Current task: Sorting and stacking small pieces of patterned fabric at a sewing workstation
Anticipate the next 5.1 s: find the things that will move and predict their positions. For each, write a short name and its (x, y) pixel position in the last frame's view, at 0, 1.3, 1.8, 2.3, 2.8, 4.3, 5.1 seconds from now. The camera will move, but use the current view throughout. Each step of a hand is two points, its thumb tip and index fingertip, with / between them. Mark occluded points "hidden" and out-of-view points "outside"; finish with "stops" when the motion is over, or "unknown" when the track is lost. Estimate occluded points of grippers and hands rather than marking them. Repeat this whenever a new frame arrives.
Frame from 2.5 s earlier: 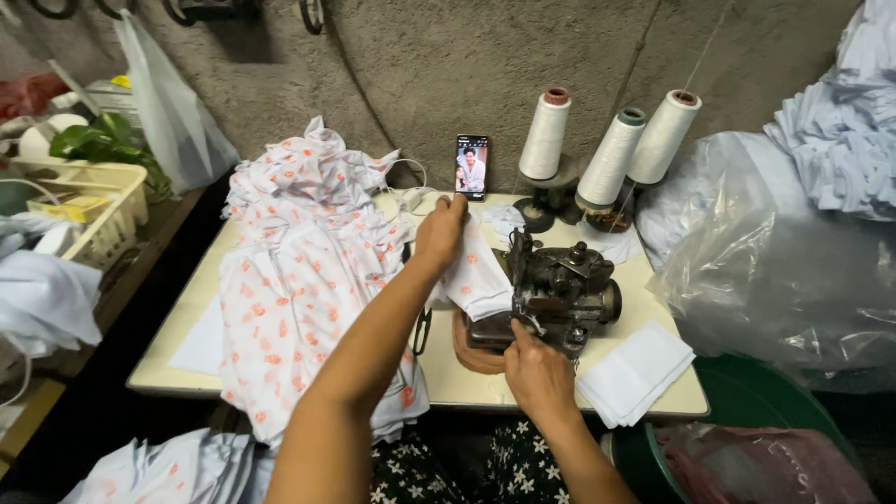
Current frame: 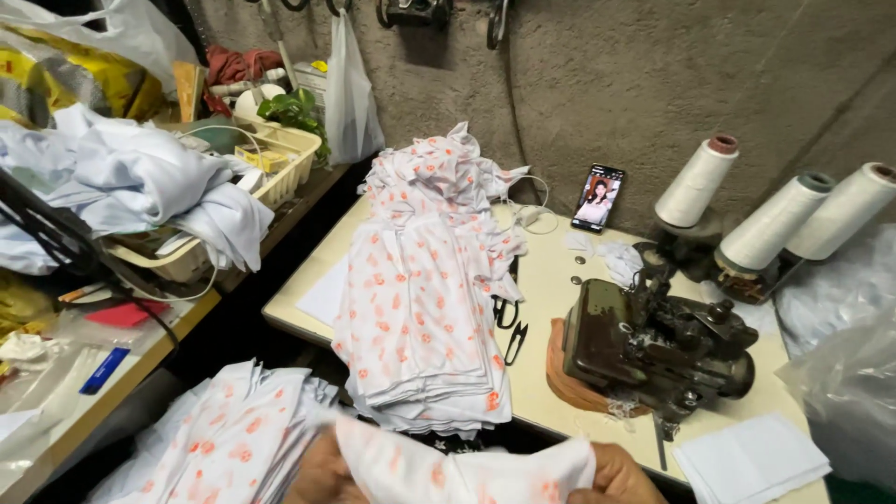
small white pants with orange print: (462, 473) (421, 305) (445, 300) stops
small white pants with orange print: (498, 252) (498, 252) (497, 247) (503, 197) (572, 380) (633, 475) (616, 482)
left hand: (338, 418)/(389, 436) (377, 375)/(341, 347) (482, 275)/(476, 251) (494, 135)/(497, 139) (549, 253)/(553, 262) (585, 377)/(585, 367) (699, 432)/(692, 410)
right hand: (599, 454)/(590, 457) (472, 367)/(489, 330) (640, 460)/(614, 372) unknown

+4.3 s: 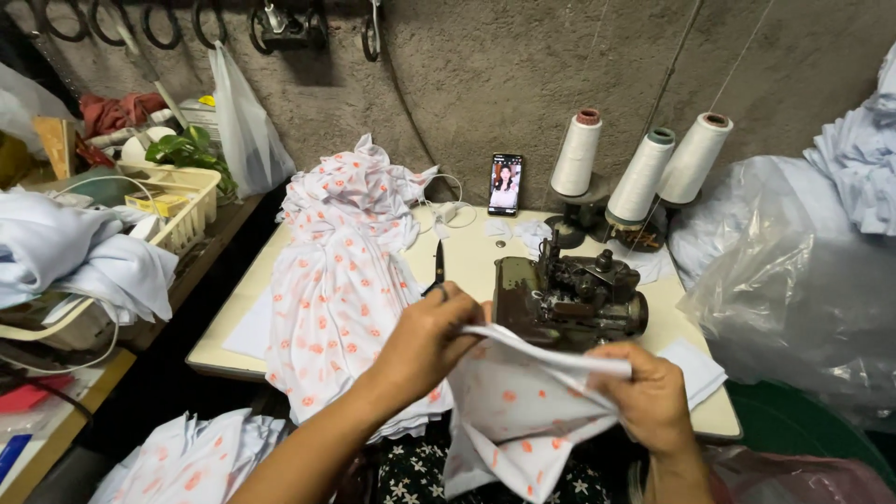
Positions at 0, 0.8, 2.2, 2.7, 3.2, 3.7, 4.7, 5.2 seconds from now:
small white pants with orange print: (529, 406) (511, 413) (498, 368) (508, 376) (510, 411) (522, 413) (518, 381) (519, 374)
left hand: (482, 334)/(479, 325) (572, 355)/(566, 339) (480, 273)/(483, 266) (526, 287)/(526, 283) (534, 340)/(535, 319) (535, 344)/(549, 318) (545, 342)/(547, 322) (545, 344)/(548, 323)
right hand: (595, 377)/(594, 359) (577, 333)/(575, 322) (535, 395)/(539, 394) (526, 431)/(532, 407) (522, 478)/(527, 475) (547, 477)/(543, 452) (538, 408)/(535, 408) (542, 377)/(536, 376)

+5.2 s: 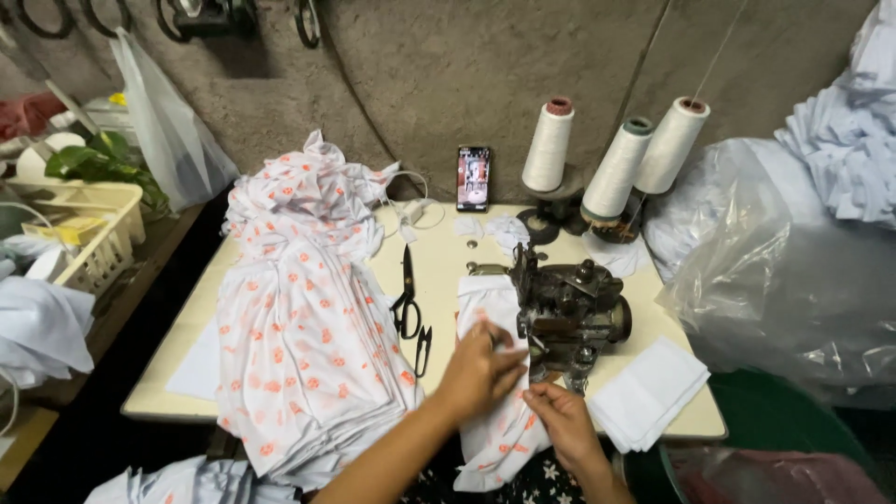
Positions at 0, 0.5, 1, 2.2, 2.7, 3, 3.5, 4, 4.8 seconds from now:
small white pants with orange print: (500, 399) (503, 367) (501, 367) (515, 379) (517, 375) (516, 374) (532, 386) (505, 367) (505, 353)
left hand: (526, 366)/(528, 342) (524, 348)/(504, 307) (486, 442)/(469, 441) (580, 490)/(584, 478) (587, 501)/(597, 485) outside/(599, 487) (501, 371)/(492, 360) (487, 369)/(480, 378) (531, 361)/(533, 337)
right hand: (525, 394)/(518, 392) (529, 391)/(527, 399) (531, 427)/(527, 416) (594, 479)/(594, 464) (598, 490)/(595, 477) (594, 493)/(598, 479) (635, 464)/(646, 436) (551, 485)/(555, 483) (568, 503)/(566, 491)

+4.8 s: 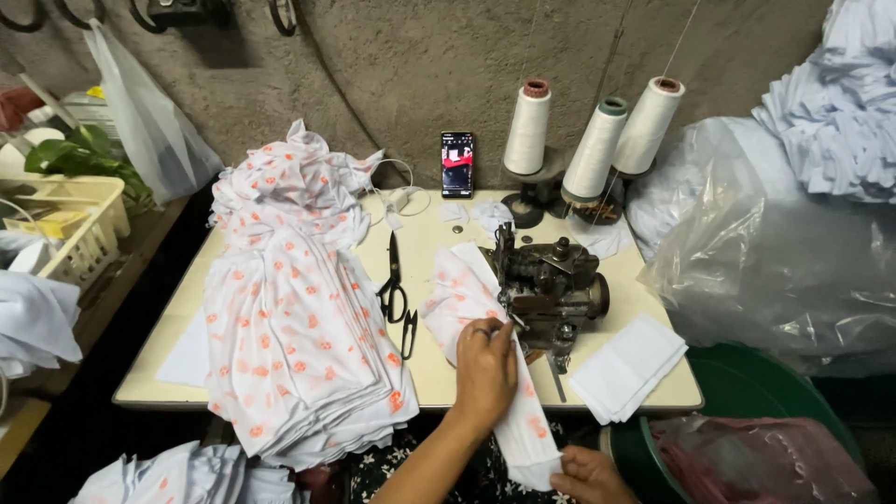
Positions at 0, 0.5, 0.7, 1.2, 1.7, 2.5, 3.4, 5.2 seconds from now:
small white pants with orange print: (487, 336) (479, 338) (477, 334) (471, 326) (475, 313) (464, 265) (511, 418) outside
left hand: (509, 342)/(510, 319) (507, 348)/(511, 326) (506, 347)/(506, 320) (500, 345)/(505, 324) (480, 258)/(478, 246) (453, 194)/(455, 197) (491, 469)/(492, 467) (419, 451)/(431, 432)
right hand: (551, 480)/(549, 469) (505, 444)/(510, 440) (499, 427)/(507, 429) (497, 405)/(504, 390) (501, 371)/(508, 369) (503, 347)/(504, 325) (541, 350)/(530, 354) outside/(466, 486)

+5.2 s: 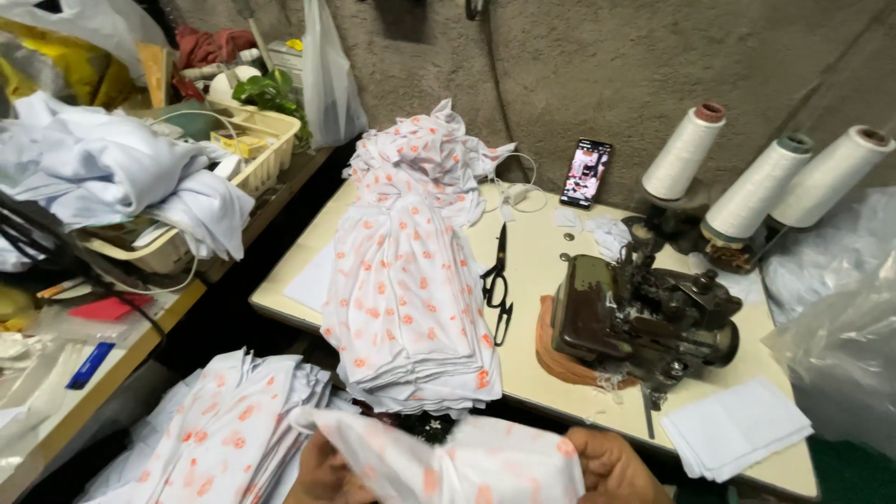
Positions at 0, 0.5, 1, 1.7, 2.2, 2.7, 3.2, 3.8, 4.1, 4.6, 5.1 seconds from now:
small white pants with orange print: (455, 462) (385, 250) (398, 278) (419, 282) (414, 289) stops
small white pants with orange print: hidden hidden hidden hidden (448, 150) (511, 244) (559, 377) (574, 460) (571, 442) (554, 427) (607, 448)
left hand: (503, 424)/(514, 412) (348, 191)/(344, 199) (353, 300)/(330, 300) (410, 224)/(412, 214) (436, 135)/(436, 135) (509, 134)/(515, 121) (543, 378)/(562, 368) (578, 425)/(586, 401) (566, 375)/(578, 376) (553, 353)/(549, 368) (606, 395)/(601, 361)
right hand: (561, 484)/(559, 467) (483, 180)/(484, 152) (452, 327)/(460, 297) (487, 385)/(500, 355) (519, 402)/(514, 376) (538, 339)/(576, 304) (584, 375)/(570, 346) (606, 424)/(604, 407) (649, 417)/(651, 384) (665, 395)/(653, 386) (657, 416)/(655, 369)

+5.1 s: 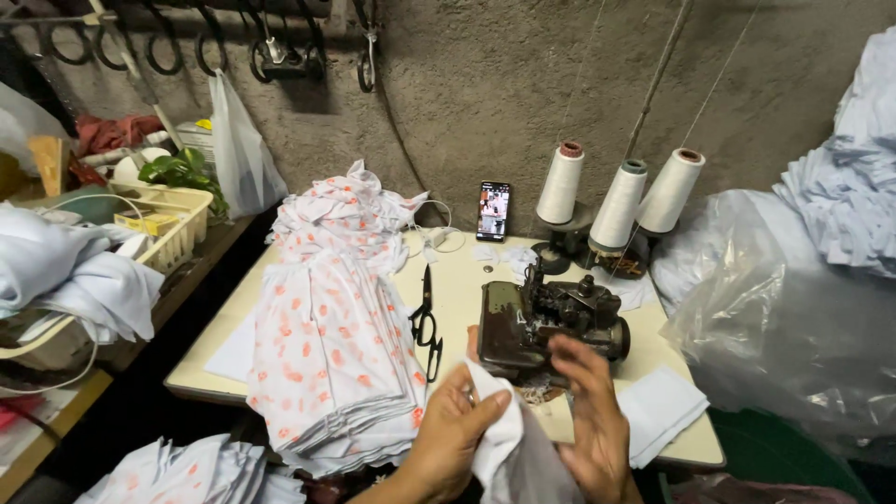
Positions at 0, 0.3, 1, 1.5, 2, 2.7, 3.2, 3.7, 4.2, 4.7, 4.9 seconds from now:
small white pants with orange print: (515, 448) (524, 423) (506, 426) (490, 443) (487, 403) (474, 395) (489, 426) (501, 443) (505, 433) (500, 414) (497, 403)
left hand: (507, 398)/(502, 370) (510, 409)/(512, 356) (450, 392)/(447, 386) (544, 384)/(526, 367) (512, 316)/(521, 306) (470, 303)/(473, 299) (516, 331)/(517, 329) (516, 372)/(525, 343) (522, 362)/(529, 339) (527, 364)/(528, 341) (528, 363)/(527, 349)
right hand: (552, 408)/(544, 367) (532, 427)/(558, 394) (593, 356)/(582, 344) (550, 366)/(548, 359) (511, 414)/(521, 413) (515, 424)/(517, 419) (499, 477)/(503, 474) (517, 502)/(514, 499) (522, 489)/(520, 487) (517, 453)/(520, 459) (517, 439)/(520, 444)

